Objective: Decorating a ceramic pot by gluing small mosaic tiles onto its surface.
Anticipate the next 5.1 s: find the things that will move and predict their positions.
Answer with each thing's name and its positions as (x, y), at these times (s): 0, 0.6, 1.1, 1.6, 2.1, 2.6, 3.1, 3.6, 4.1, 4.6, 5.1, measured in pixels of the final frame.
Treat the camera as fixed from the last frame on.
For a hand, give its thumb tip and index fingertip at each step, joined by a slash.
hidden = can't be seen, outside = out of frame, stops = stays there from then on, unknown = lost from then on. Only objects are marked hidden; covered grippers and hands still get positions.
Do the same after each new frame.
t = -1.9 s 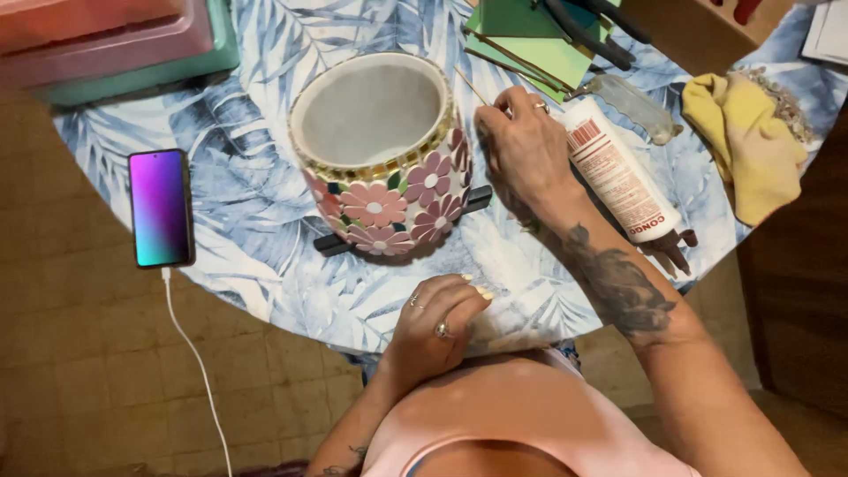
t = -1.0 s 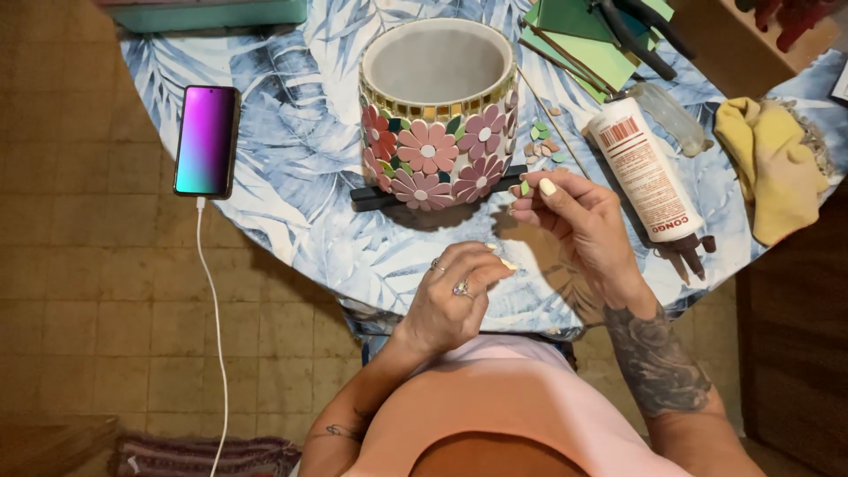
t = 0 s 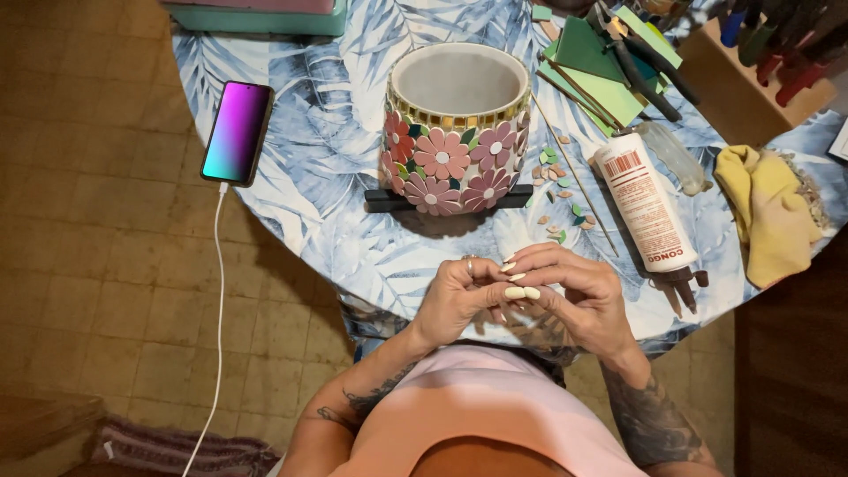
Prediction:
left hand: (517, 290)/(516, 288) (504, 284)/(506, 282) (452, 248)/(447, 244) (442, 231)/(439, 232) (447, 227)/(444, 230) (458, 213)/(451, 215) (465, 209)/(457, 210) (465, 210)/(456, 211) (459, 216)/(450, 217) (437, 229)/(429, 231) (435, 236)/(430, 234)
right hand: (526, 294)/(519, 284) (529, 268)/(515, 259) (474, 154)/(480, 135) (464, 148)/(471, 134) (461, 147)/(471, 138) (461, 148)/(469, 132) (476, 135)/(467, 133) (462, 144)/(466, 139) (475, 148)/(482, 139) (467, 190)/(473, 179) (463, 183)/(464, 177)

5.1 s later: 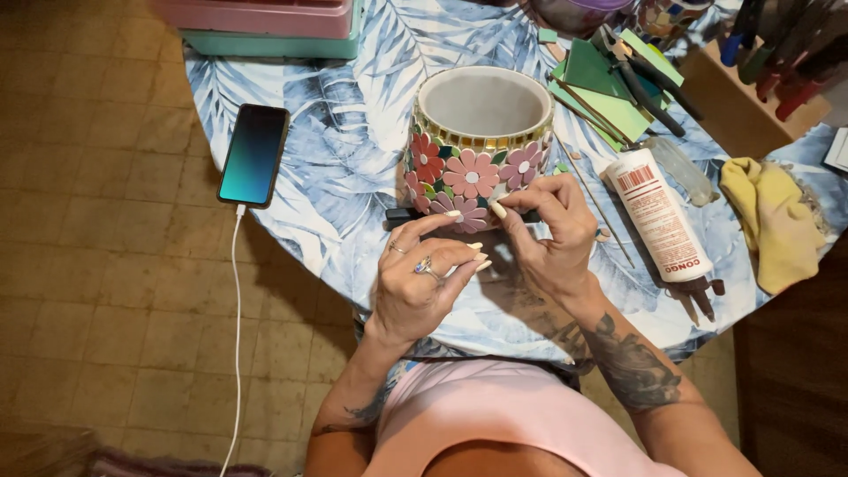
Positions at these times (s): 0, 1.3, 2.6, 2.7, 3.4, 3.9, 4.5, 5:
white glue bottle with brown nozzle: (659, 220) (659, 220) (660, 217) (668, 210) (809, 274) (808, 274) (805, 278) (808, 281)
left hand: (480, 257)/(475, 256) (475, 255)/(471, 254) (562, 281)/(558, 275) (573, 278)/(568, 275) (589, 271)/(578, 277) (593, 274)/(582, 277) stops
right hand: (502, 203)/(504, 198) (496, 200)/(503, 195) (651, 251)/(685, 237) (656, 246)/(689, 220) (762, 307)/(799, 228) (744, 301)/(788, 240) (741, 308)/(781, 235) (744, 312)/(783, 246)

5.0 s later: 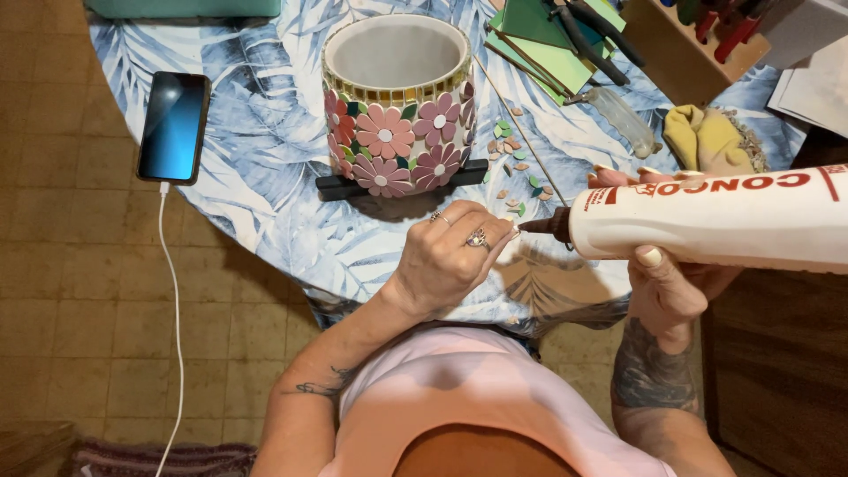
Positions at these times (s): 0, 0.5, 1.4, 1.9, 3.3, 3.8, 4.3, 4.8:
white glue bottle with brown nozzle: (712, 220) (718, 219) (597, 162) stops
small green leaf-shaped mosaic tile: (515, 231) (516, 229) (486, 219) (457, 196) (418, 118) (405, 114) (403, 114) hidden
left hand: (510, 223)/(496, 235) (507, 226)/(501, 231) (487, 225)/(490, 232) (452, 220)/(464, 206) (388, 117)/(376, 86) stops
right hand: (650, 255)/(687, 184) (641, 252)/(698, 179) (498, 226)/(495, 222) (472, 190)/(468, 188) (431, 118)/(426, 107) (417, 110)/(414, 105) (414, 111)/(409, 110) (406, 119)/(409, 112)

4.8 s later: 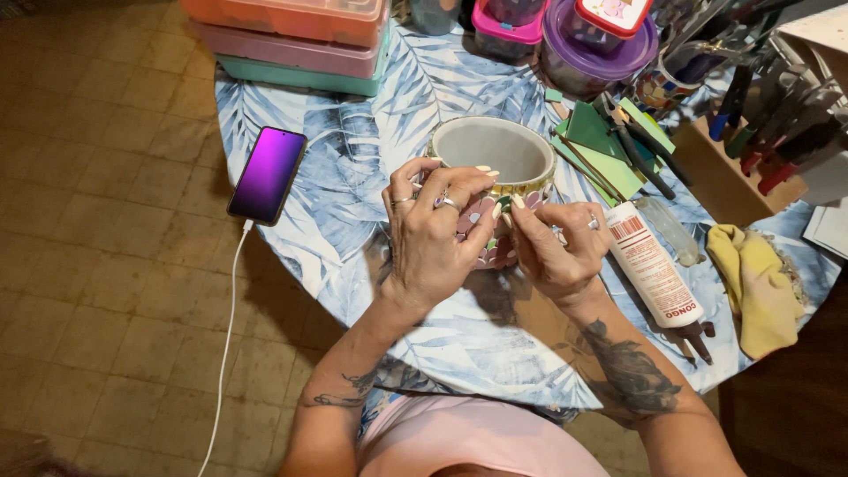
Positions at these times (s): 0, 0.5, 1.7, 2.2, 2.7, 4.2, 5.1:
small green leaf-shaped mosaic tile: hidden hidden (509, 210) hidden hidden (555, 217) (574, 266)
left hand: (494, 208)/(491, 185) (494, 208)/(491, 185) (493, 207)/(492, 187) (495, 206)/(491, 186) (493, 206)/(492, 185) (495, 206)/(497, 185) (429, 282)/(404, 257)
right hand: (516, 216)/(516, 210) (512, 213)/(513, 206) (516, 207)/(519, 206) (510, 218)/(516, 219) (515, 214)/(516, 211) (560, 220)/(572, 218) (574, 268)/(587, 269)

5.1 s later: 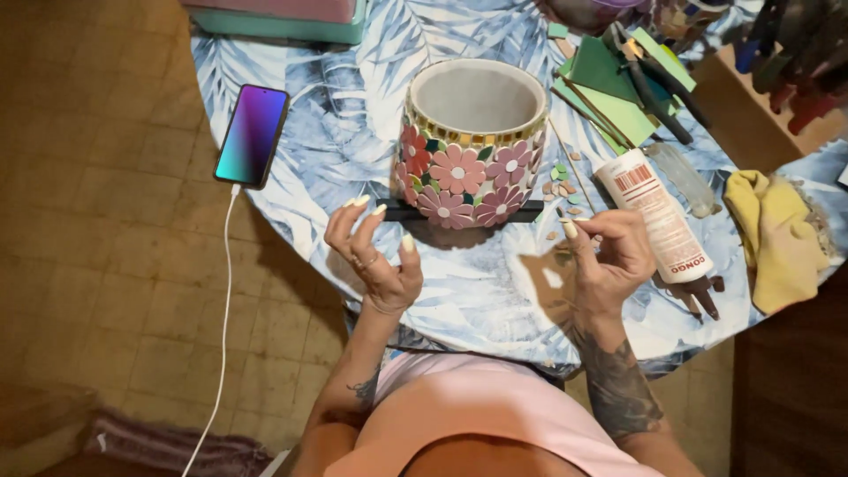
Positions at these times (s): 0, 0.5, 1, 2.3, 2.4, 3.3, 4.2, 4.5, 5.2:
small green leaf-shaped mosaic tile: (567, 220) (560, 215) (568, 211) (561, 193) (539, 196) (487, 184) (492, 187) (492, 188) (485, 189)
left hand: (410, 242)/(383, 216) (408, 237)/(378, 201) (406, 231)/(382, 195) (408, 231)/(388, 200) (425, 235)/(406, 204) (453, 214)/(445, 198) stops
right hand: (568, 221)/(582, 222) (560, 216)/(574, 215) (571, 212)/(582, 212) (567, 194)/(579, 191) (545, 194)/(557, 186) (494, 183)/(504, 176) (509, 179)/(510, 180) (508, 179)/(507, 182) (504, 185)/(501, 186)

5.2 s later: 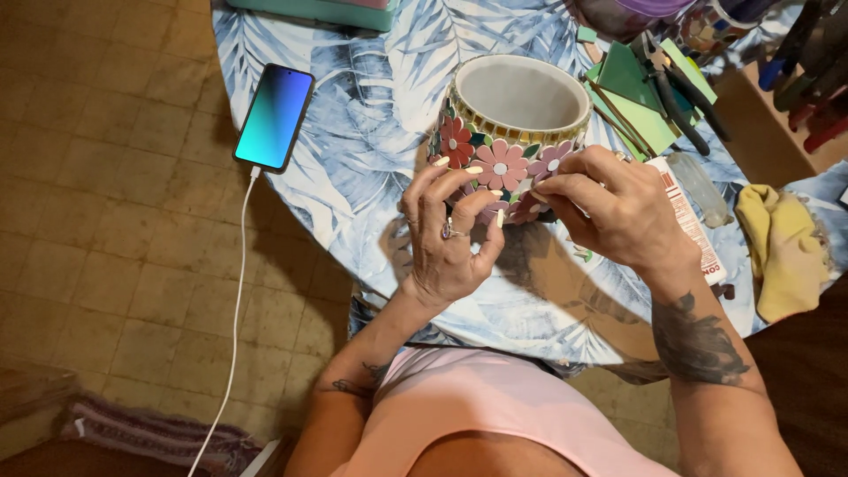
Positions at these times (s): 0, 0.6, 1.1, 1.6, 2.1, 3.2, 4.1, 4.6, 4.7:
left hand: (493, 211)/(494, 199) (495, 213)/(496, 198) (498, 214)/(499, 199) (498, 214)/(500, 199) (500, 215)/(505, 200) (503, 215)/(510, 201) (512, 224)/(514, 204) (517, 215)/(520, 190) (516, 214)/(520, 189)

